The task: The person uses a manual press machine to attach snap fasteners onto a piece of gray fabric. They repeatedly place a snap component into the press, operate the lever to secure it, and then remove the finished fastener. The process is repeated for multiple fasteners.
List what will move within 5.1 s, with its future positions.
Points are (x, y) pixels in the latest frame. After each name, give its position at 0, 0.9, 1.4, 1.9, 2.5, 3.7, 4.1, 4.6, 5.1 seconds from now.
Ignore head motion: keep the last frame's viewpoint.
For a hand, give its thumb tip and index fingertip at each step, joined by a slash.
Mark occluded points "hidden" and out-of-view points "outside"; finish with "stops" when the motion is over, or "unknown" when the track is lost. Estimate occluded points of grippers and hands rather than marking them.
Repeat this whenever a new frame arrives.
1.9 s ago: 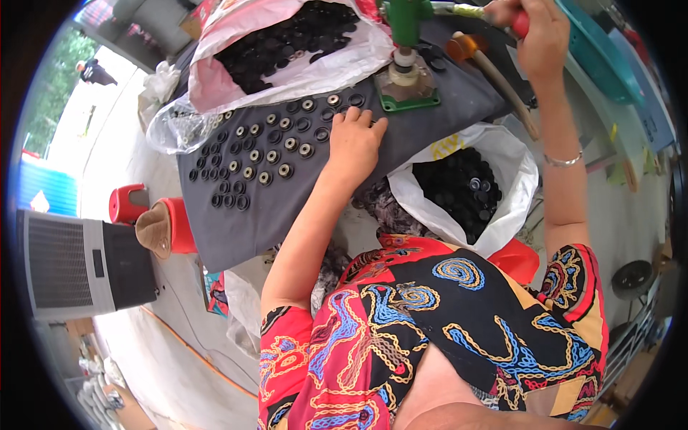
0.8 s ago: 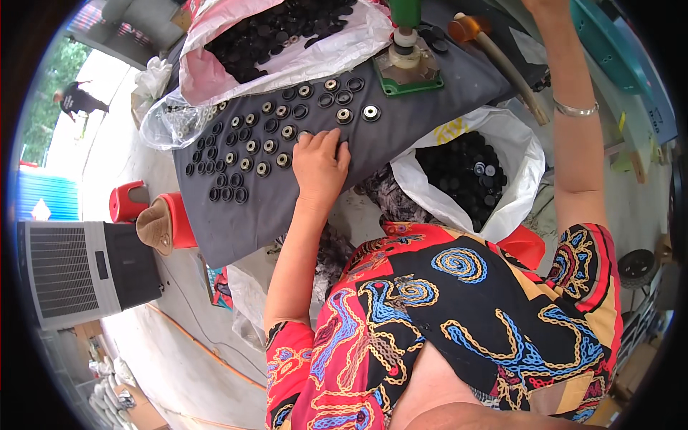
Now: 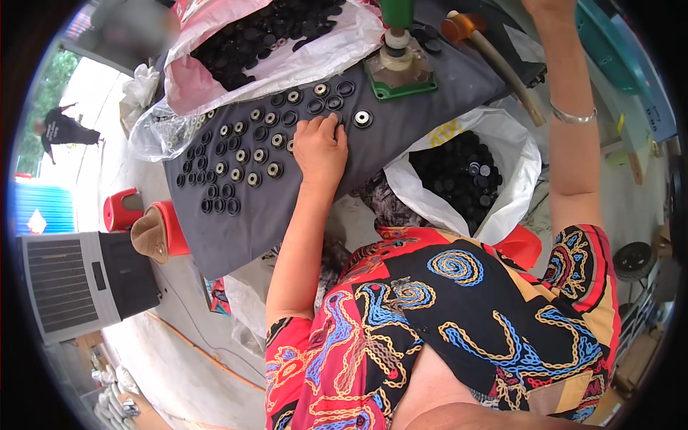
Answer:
press lever with red knob: hidden outside (481, 38) outside outside outside outside outside outside
black snap fastener with metal center: (337, 119) (388, 53) hidden hidden hidden hidden hidden hidden hidden
black snap fastener with metal center: (254, 178) (254, 178) (254, 178) (254, 178) (254, 178) hidden hidden hidden (391, 56)
left hand: (340, 128)/(334, 117) (398, 58)/(378, 37) (374, 84)/(362, 61) (245, 209)/(240, 201) (249, 207)/(242, 197) (264, 181)/(256, 168) (261, 184)/(250, 172) (310, 133)/(290, 115) (396, 65)/(380, 42)

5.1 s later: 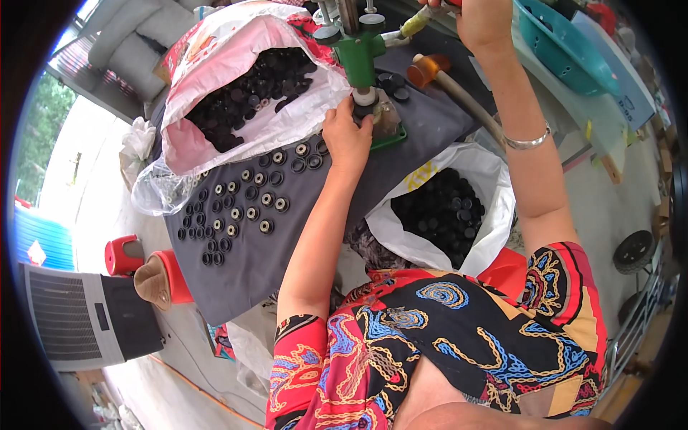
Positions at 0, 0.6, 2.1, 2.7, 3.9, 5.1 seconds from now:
press lever with red knob: (417, 20) (430, 68) (428, 25) (426, 22) (416, 21) (427, 78)
black round snap cap: (218, 258) (218, 258) (259, 250) (266, 225) hidden hidden
left hand: (368, 118)/(352, 98) (363, 118)/(343, 96) (264, 248)/(256, 241) (272, 230)/(262, 219) (275, 231)/(268, 217) (354, 134)/(343, 110)
right hand: outside (474, 89)/(461, 100) outside outside outside (473, 112)/(461, 119)

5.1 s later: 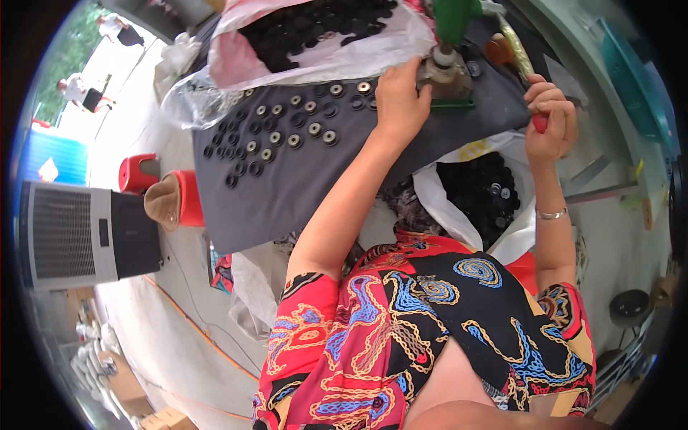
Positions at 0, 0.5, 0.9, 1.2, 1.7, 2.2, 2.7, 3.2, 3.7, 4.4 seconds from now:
press lever with red knob: (520, 58) (504, 5) (518, 1) (533, 9) (523, 2) stops
black round snap cap: (231, 181) (246, 183) (257, 185) hidden hidden hidden hidden hidden hidden hidden
left hand: (425, 87)/(419, 60) (256, 191)/(251, 180) (263, 189)/(255, 179) (272, 172)/(268, 156) (269, 155)/(260, 143) (281, 155)/(273, 143) stops
right hand: (554, 107)/(541, 109) outside outside unknown

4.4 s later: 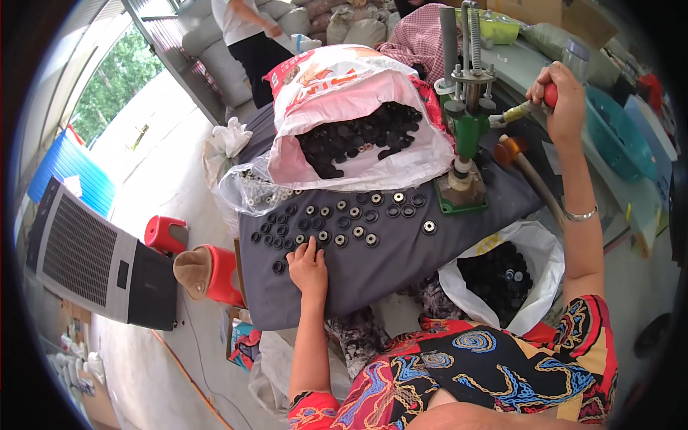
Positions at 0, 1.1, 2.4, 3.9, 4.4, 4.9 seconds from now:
black snap fastener with metal center: (324, 235) (324, 235) (324, 235) hidden (445, 184) (454, 175)
left hand: (320, 250)/(313, 238) (451, 186)/(434, 160) (281, 266)/(275, 253) (327, 236)/(323, 226) (446, 191)/(434, 168) (457, 177)/(444, 154)
right hand: (551, 66)/(541, 80) (547, 60)/(535, 75) (540, 93)/(540, 89) (563, 69)/(548, 81) (543, 50)/(534, 67) (556, 70)/(544, 82)

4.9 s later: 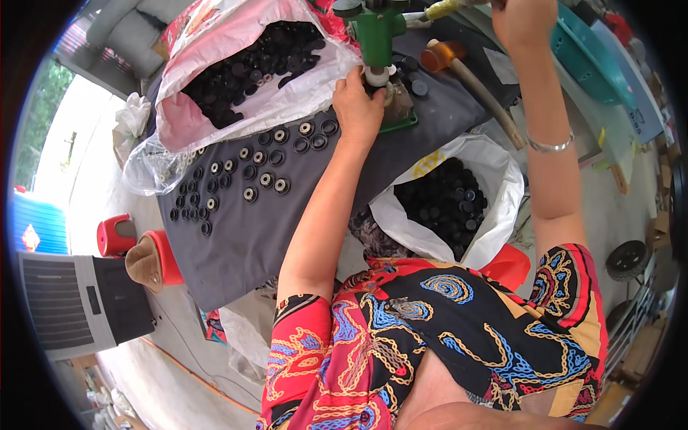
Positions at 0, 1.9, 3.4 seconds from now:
press lever with red knob: (443, 9) hidden (452, 67)
left hand: (381, 93)/(362, 68) (225, 196)/(217, 187) (325, 126)/(316, 105)

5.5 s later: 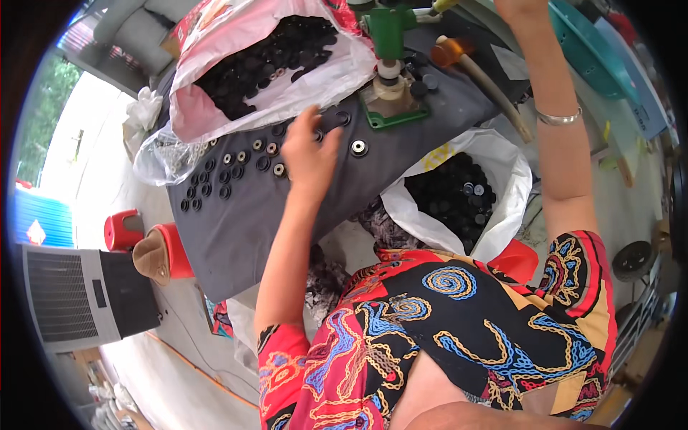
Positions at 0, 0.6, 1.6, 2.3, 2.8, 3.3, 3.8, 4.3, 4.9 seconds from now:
press lever with red knob: (443, 5) (459, 14) (455, 5) (453, 4) (447, 0) outside outside outside (464, 12)
black snap fastener with metal center: (279, 170) (279, 170) (279, 170) (279, 170) hidden hidden hidden hidden (384, 85)
left hand: (336, 131)/(316, 107) (390, 88)/(363, 60) (268, 172)/(269, 158) (269, 181)/(262, 168) (284, 178)/(281, 163) (289, 178)/(285, 165) (291, 177)/(286, 162) (357, 124)/(337, 100) (393, 88)/(369, 64)
right hand: outside (500, 5)/outside outside outside outside outside outside outside outside/(506, 5)

